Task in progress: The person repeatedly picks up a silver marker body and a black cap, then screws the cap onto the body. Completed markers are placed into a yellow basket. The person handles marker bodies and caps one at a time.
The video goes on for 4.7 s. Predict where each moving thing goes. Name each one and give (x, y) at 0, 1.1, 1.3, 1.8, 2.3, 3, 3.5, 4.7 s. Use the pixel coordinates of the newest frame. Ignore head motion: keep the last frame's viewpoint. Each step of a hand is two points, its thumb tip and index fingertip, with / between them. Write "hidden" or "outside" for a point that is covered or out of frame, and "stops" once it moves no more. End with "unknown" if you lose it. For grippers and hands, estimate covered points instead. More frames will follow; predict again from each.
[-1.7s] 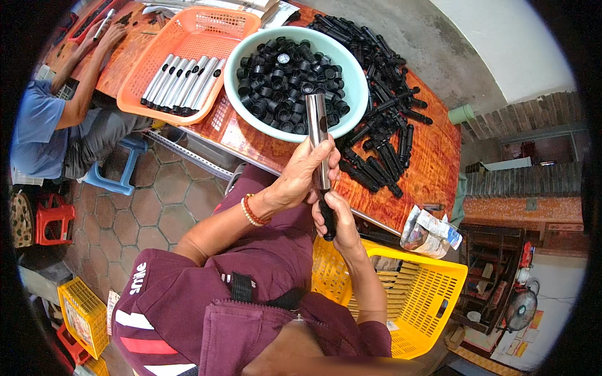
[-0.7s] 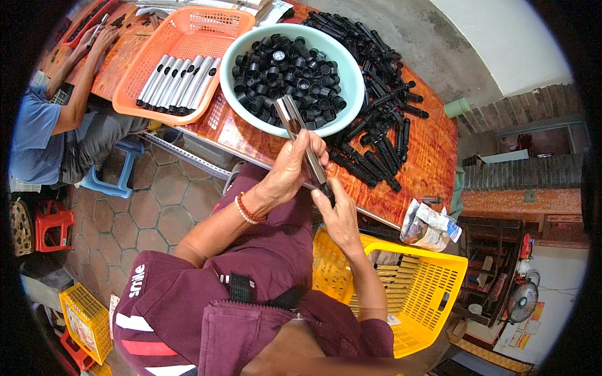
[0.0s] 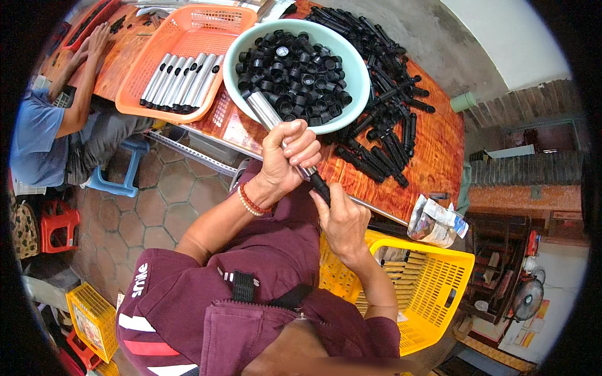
silver marker body: (280, 135) (279, 135) (277, 132) (292, 129) (293, 130) (283, 122) (299, 144) (326, 163)
long black plastic insert: (323, 189) (320, 186) (319, 182) (337, 194) (337, 195) (338, 185) (329, 187) hidden
left hand: (296, 119)/(283, 142) (292, 112)/(276, 134) (289, 110)/(276, 132) (305, 106)/(288, 131) (305, 107)/(288, 132) (293, 93)/(278, 120) (313, 123)/(298, 144) (348, 162)/(334, 170)
right hand: (313, 194)/(329, 194) (317, 191)/(331, 181) (316, 187)/(329, 177) (367, 175)/(348, 149) (373, 188)/(356, 154) (390, 199)/(379, 152) (381, 183)/(367, 155) (385, 190)/(388, 185)

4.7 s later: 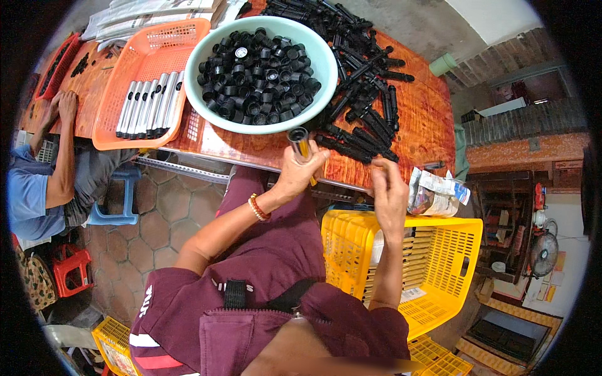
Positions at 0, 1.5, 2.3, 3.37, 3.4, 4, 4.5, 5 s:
silver marker body: (304, 155) (340, 156) (341, 159) (338, 159) (337, 158) (342, 170) hidden hidden
black round cap: hidden hidden (360, 137) (350, 152) (349, 152) hidden hidden hidden
left hand: (326, 150)/(314, 161) (348, 160)/(337, 156) (348, 163)/(342, 154) (346, 161)/(344, 148) (346, 161)/(344, 148) (358, 175)/(355, 161) (348, 182)/(348, 167) (345, 177)/(346, 163)
right hand: (371, 172)/(373, 165) (307, 92)/(310, 82) (360, 143)/(357, 127) (350, 164)/(352, 141) (350, 164)/(352, 142) (330, 147)/(335, 130) (299, 157)/(318, 154) (299, 154)/(315, 148)

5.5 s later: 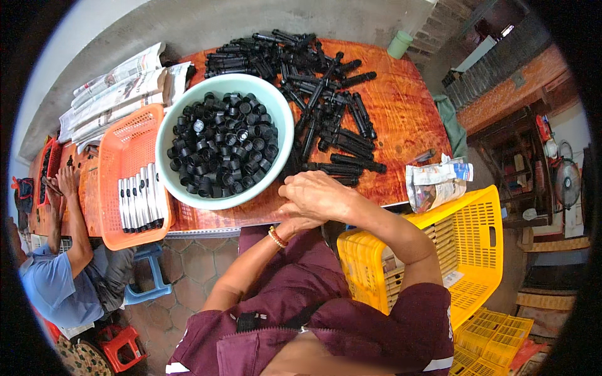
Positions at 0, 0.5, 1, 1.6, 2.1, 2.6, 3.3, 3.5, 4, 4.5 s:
silver marker body: hidden hidden hidden hidden (299, 197) (233, 193) (134, 197) (133, 203) hidden hidden
black round cap: hidden hidden hidden hidden (302, 179) (226, 179) hidden hidden hidden hidden
left hand: (338, 209)/(335, 196) (350, 207)/(345, 197) (339, 204)/(334, 194) (352, 194)/(345, 187) (309, 211)/(299, 189) (246, 212)/(230, 202) (146, 191)/(140, 192) (144, 198)/(139, 195) (163, 190)/(160, 177) (312, 210)/(310, 206)
right hand: (284, 211)/(294, 197) (290, 202)/(296, 191) (290, 208)/(296, 196) (293, 179)/(303, 179) (331, 188)/(339, 190) (329, 202)/(333, 198) (326, 199)/(334, 195) (325, 202)/(331, 198) (319, 202)/(322, 196) (443, 244)/(441, 247)

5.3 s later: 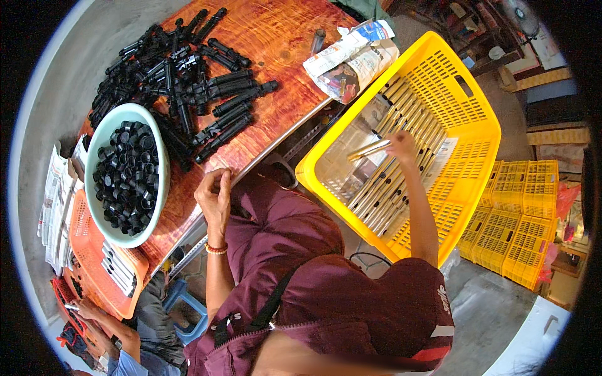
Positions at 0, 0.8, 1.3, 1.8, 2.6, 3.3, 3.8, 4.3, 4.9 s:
silver marker body: (370, 149) (264, 146) (198, 213) (200, 209) (209, 213) (148, 216) (154, 211) (157, 207) (161, 202)
long black plastic insert: (246, 98) (246, 98) (251, 95) (234, 74) (205, 167) (223, 213) (217, 210) (235, 219) (232, 208)
left hand: (225, 172)/(226, 172) (245, 186)/(235, 156) (190, 196)/(201, 207) (198, 192)/(202, 190) (221, 200)/(222, 189) (127, 205)/(142, 206) (135, 193)/(151, 200) (142, 187)/(156, 192) (150, 182)/(161, 190)
right hand: (388, 135)/(388, 139) (306, 128)/(302, 132) (281, 87)/(276, 67) (263, 64)/(266, 57) (204, 153)/(199, 161) (213, 210)/(214, 213) (211, 213)/(220, 215) (212, 209)/(215, 213) (218, 198)/(225, 207)

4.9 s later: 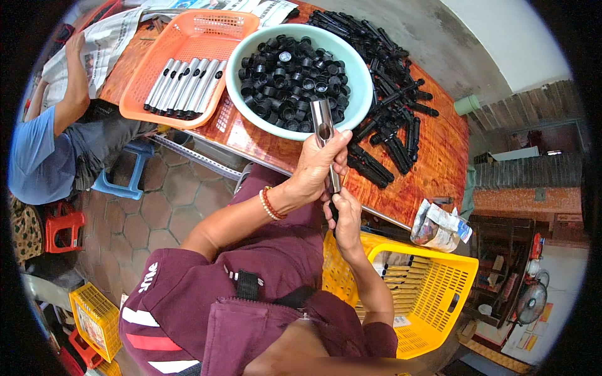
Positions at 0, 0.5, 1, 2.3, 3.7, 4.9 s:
silver marker body: (326, 146) (312, 129) (297, 138) (296, 138) (315, 151) (341, 127)
long black plastic insert: (334, 210) (332, 196) (330, 195) (332, 194) (340, 195) hidden
left hand: (348, 133)/(339, 143) (302, 103)/(322, 119) (312, 113)/(300, 138) (309, 113)/(297, 134) (330, 132)/(316, 148) (376, 137)/(355, 148)
right hand: (337, 194)/(326, 200) (323, 200)/(320, 194) (326, 199)/(337, 192) (325, 198)/(342, 182) (349, 195)/(351, 188) (401, 193)/(405, 184)

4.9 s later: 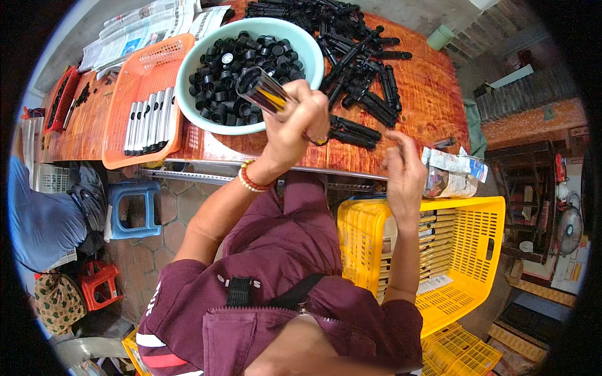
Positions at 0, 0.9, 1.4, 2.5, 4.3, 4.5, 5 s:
silver marker body: (279, 104) (309, 134) (306, 134) (304, 137) (323, 137) (324, 141) (319, 144)
black round cap: hidden hidden hidden hidden (302, 70) (320, 117) (316, 133)
left hand: (321, 99)/(304, 119) (319, 110)/(305, 132) (317, 111)/(307, 131) (324, 128)/(316, 144) (339, 137)/(329, 139) (337, 141)/(331, 140) (335, 144)/(325, 144)
right hand: (382, 149)/(385, 138) (347, 182)/(351, 175) (330, 177)/(343, 181) (323, 183)/(340, 180) (299, 74)/(304, 62) (326, 119)/(321, 106) (321, 146)/(314, 126)

